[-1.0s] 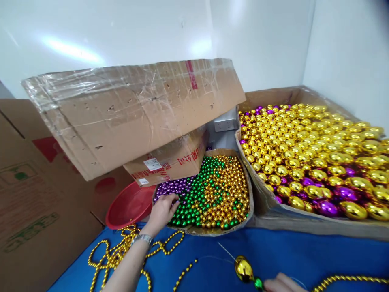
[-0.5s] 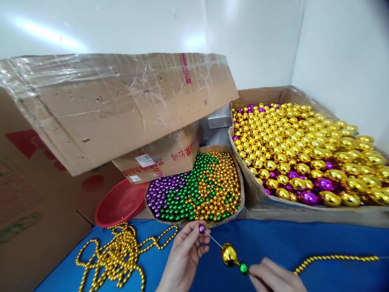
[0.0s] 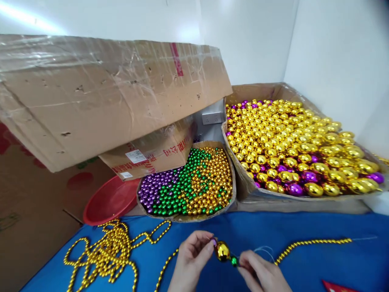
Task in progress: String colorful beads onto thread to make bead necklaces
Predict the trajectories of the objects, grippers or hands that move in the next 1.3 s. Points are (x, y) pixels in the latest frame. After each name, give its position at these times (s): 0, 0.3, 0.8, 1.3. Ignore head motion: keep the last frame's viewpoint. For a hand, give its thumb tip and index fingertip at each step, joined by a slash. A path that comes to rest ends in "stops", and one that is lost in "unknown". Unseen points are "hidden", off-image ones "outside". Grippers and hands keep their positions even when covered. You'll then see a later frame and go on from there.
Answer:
gold bead strand with thread: (310, 242) (309, 241) (311, 242) (334, 259)
large gold bead: (222, 251) (229, 268) (238, 271) (239, 243)
small green bead: (234, 261) (238, 276) (247, 271) (261, 263)
small purple bead: (214, 242) (225, 262) (233, 254) (244, 243)
left hand: (212, 242)/(212, 236) (215, 249)/(218, 251) (212, 249)/(212, 238) (246, 253)/(243, 238)
right hand: (243, 268)/(242, 273) (250, 270)/(243, 266) (232, 255)/(226, 261) (252, 231)/(245, 239)

